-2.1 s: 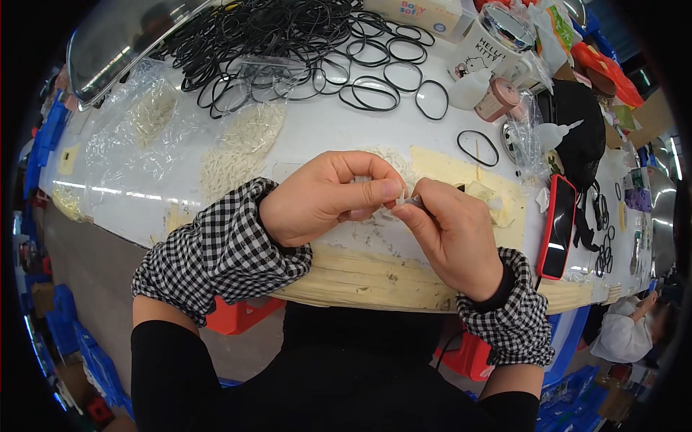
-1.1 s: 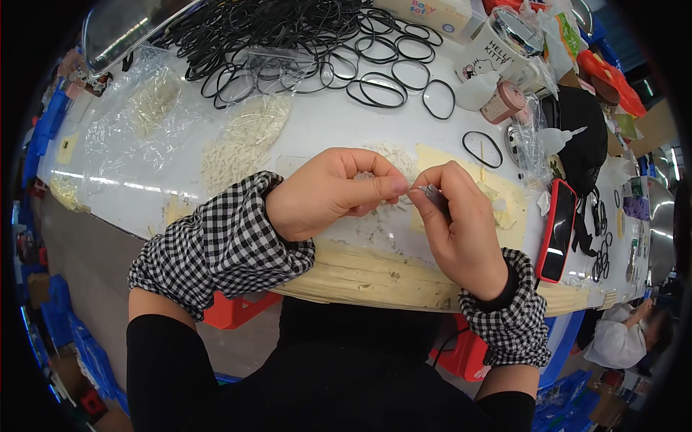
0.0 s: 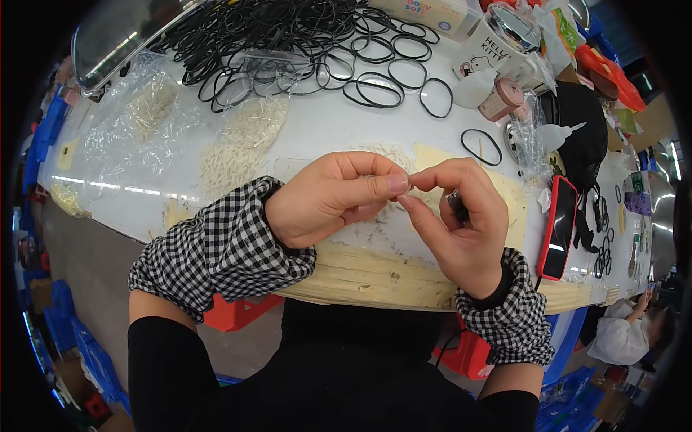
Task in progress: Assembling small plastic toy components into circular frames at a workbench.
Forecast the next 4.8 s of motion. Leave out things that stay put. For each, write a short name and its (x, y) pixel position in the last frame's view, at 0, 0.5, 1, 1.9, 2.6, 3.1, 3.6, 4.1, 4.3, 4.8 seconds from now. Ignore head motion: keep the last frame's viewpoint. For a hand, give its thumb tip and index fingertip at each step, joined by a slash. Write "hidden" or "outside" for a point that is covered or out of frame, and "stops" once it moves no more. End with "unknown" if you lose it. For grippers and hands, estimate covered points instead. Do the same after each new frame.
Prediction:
small metal trimming blade: (456, 204) (428, 195) (421, 202) (415, 204) (399, 218) (432, 191) (439, 201) (414, 242) (438, 184) (422, 196)
small white plastic piece: hidden hidden hidden hidden hidden (406, 185) (406, 170) (403, 186) (401, 183) (404, 196)
left hand: (398, 175)/(406, 189) (396, 178)/(410, 192) (398, 185)/(409, 198) (346, 131)/(359, 137) (341, 126)/(355, 132) (391, 160)/(400, 173) (387, 165)/(404, 177) (397, 170)/(402, 192) (394, 163)/(398, 183) (397, 178)/(396, 193)
right hand: (412, 199)/(421, 182) (395, 209)/(428, 200) (392, 214)/(428, 210) (403, 212)/(412, 201) (400, 226)/(398, 214) (413, 198)/(419, 184) (415, 181)/(423, 174) (419, 204)/(414, 188) (400, 201)/(431, 184) (390, 212)/(427, 205)

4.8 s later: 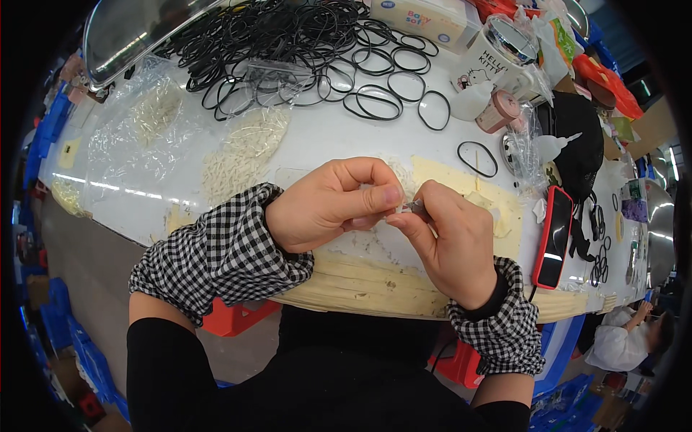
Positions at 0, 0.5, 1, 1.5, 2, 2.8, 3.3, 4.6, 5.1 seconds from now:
small metal trimming blade: (417, 207) (417, 212) (377, 232) (421, 214) (419, 208) (419, 200) (411, 206) (408, 213) (423, 199)
handful of small white plastic pieces: hidden hidden (347, 165) hidden hidden hidden hidden hidden (346, 187)
small white plastic piece: hidden hidden hidden (398, 201) (394, 197) (396, 200) (396, 206) (397, 209) (375, 168)
left hand: (393, 190)/(393, 204) (394, 191)/(394, 203) (354, 139)/(367, 147) (398, 182)/(406, 212) (388, 178)/(397, 183) (389, 179)/(398, 201) (390, 185)/(397, 210) (391, 188)/(391, 209) (370, 151)/(376, 171)
right hand: (386, 222)/(423, 216) (387, 226)/(423, 221) (376, 240)/(385, 228) (412, 210)/(408, 196) (393, 209)/(407, 199) (382, 217)/(417, 210) (383, 219)/(415, 215) (381, 224)/(408, 220) (390, 210)/(412, 205)

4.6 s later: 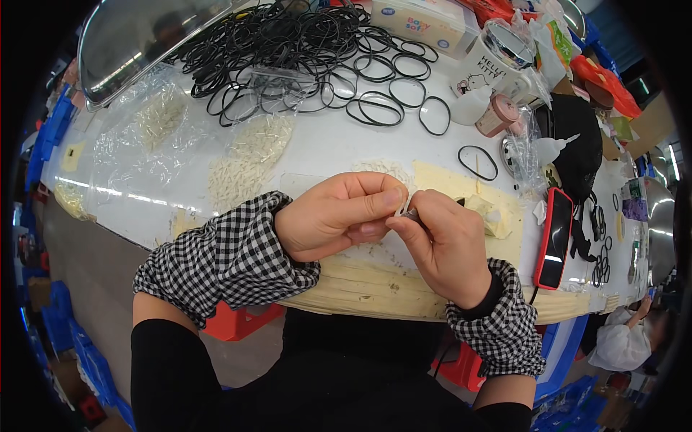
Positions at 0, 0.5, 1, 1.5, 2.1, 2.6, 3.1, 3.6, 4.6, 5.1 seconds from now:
small metal trimming blade: (412, 215) (426, 202) (400, 217) (406, 217) (439, 223) (448, 221) (433, 228) (418, 206) (413, 213) (421, 223)
small white plastic piece: (401, 211) (379, 172) hidden hidden hidden hidden hidden hidden hidden hidden
small white plastic piece: hidden hidden hidden hidden (405, 196) (402, 197) (405, 199) (398, 198) (401, 210) hidden
left hand: (395, 191)/(396, 211) (375, 156)/(381, 174) (361, 146)/(374, 159) (370, 151)/(382, 164) (396, 186)/(400, 210) (393, 181)/(400, 201) (395, 185)/(405, 203) (391, 181)/(396, 195) (391, 194)/(393, 207) (354, 156)/(370, 167)
right hand: (386, 226)/(412, 222) (395, 212)/(416, 207) (399, 224)/(405, 213) (402, 223)/(409, 213) (415, 202)/(420, 195) (414, 211)/(415, 196) (412, 213)/(404, 177) (388, 216)/(417, 207) (386, 222)/(417, 221) (414, 230)/(425, 220)

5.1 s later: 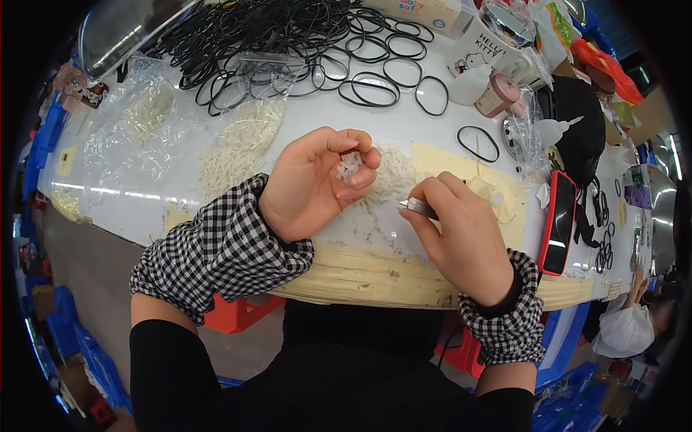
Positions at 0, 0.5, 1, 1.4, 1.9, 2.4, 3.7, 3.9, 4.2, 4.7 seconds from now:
small metal trimming blade: (421, 207) (430, 200) (421, 218) (414, 224) (407, 196) (406, 201) (432, 212) (443, 215) (450, 213) (439, 231)
small white plastic piece: hidden (404, 183) (394, 187) (388, 193) (390, 196) (392, 199) hidden hidden hidden hidden
left hand: (348, 139)/(364, 149) (391, 172)/(408, 187) (383, 177)/(387, 196) (380, 170)/(386, 193) (387, 171)/(388, 196) (388, 172)/(384, 198) (390, 186)/(403, 200) (388, 178)/(402, 193) stops
right hand: (414, 215)/(425, 204) (418, 200)/(422, 180) (411, 207)/(412, 189) (398, 204)/(407, 197) (381, 207)/(415, 200) (381, 214)/(414, 209) (419, 209)/(420, 188) (418, 208)/(416, 188) (418, 199)/(424, 186) (404, 204)/(415, 197)

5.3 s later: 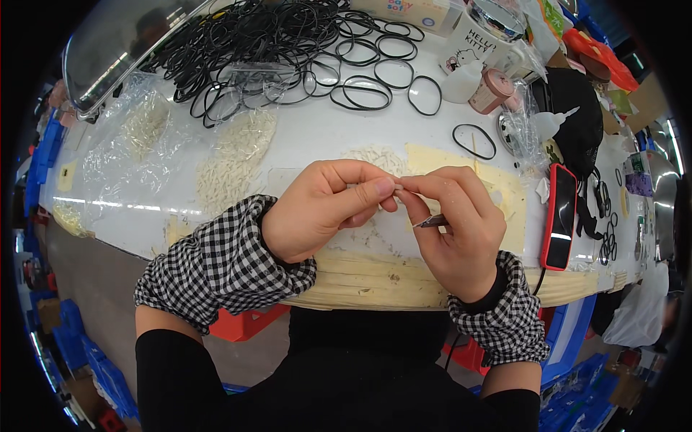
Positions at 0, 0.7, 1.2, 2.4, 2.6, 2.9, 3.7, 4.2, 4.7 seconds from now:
small metal trimming blade: (434, 221) (412, 201) (408, 203) (408, 198) (435, 193) (440, 197) (413, 196) (409, 197) (416, 192)
small white plastic piece: (397, 187) (391, 197) (393, 202) (373, 160) (374, 170) (398, 182) (391, 189) (393, 197) (366, 164)
left hand: (382, 184)/(398, 193) (385, 178)/(393, 195) (383, 182)/(387, 199) (361, 148)/(368, 166) (367, 155)/(375, 173) (382, 172)/(391, 191) (381, 171)/(386, 195) (385, 179)/(389, 198) (357, 146)/(367, 165)
right hand: (410, 193)/(412, 180) (383, 214)/(415, 205) (382, 217)/(414, 210) (407, 205)/(404, 189) (418, 198)/(412, 179) (409, 192)/(411, 182) (382, 211)/(414, 204) stops

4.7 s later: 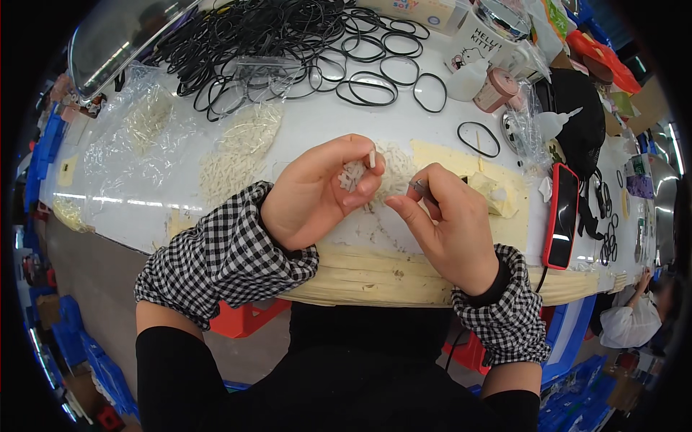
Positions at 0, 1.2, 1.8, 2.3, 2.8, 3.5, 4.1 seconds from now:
small metal trimming blade: (422, 188) (439, 189) (438, 199) (418, 189) (415, 189) (411, 194) (434, 182)
handful of small white plastic pieces: (351, 175) hidden hidden hidden hidden hidden (353, 190)
left hand: (364, 141)/(373, 160) (397, 183)/(405, 195) (391, 166)/(397, 183) (389, 171)/(398, 193) (392, 173)/(404, 193) (393, 173)/(399, 196) (385, 160)/(383, 186)
right hand: (392, 205)/(416, 197) (410, 185)/(419, 174) (406, 193)/(416, 179) (387, 204)/(416, 196) (390, 200)/(418, 197) (389, 206)/(418, 200) (401, 191)/(427, 193)

